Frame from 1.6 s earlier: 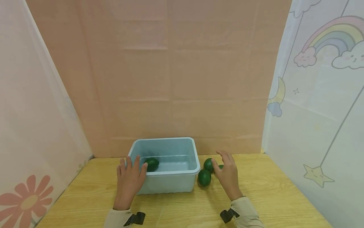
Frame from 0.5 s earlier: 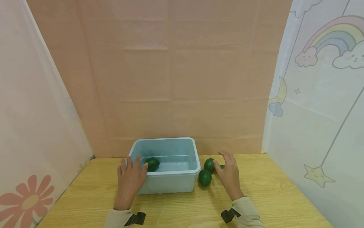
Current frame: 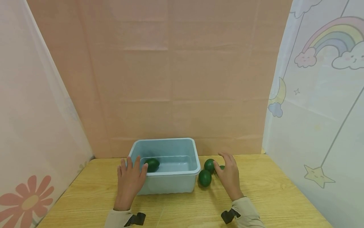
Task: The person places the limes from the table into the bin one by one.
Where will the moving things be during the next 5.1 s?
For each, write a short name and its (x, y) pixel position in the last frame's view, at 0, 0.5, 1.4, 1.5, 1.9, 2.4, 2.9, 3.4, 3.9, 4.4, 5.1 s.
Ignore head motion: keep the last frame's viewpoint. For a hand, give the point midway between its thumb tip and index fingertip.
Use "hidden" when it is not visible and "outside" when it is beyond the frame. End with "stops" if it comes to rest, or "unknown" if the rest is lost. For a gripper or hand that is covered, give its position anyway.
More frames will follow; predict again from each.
right hand: (219, 159) (220, 160) (220, 162) (220, 162) (220, 162) (220, 163) (220, 165) (220, 166) (220, 167) stops

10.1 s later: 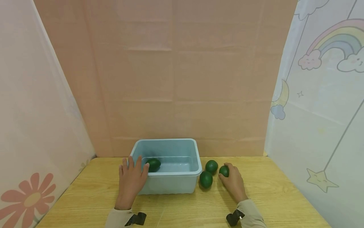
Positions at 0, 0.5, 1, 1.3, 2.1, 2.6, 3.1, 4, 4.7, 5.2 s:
right hand: (227, 171) (226, 171) (227, 170) (227, 170) (226, 167) (226, 166) stops

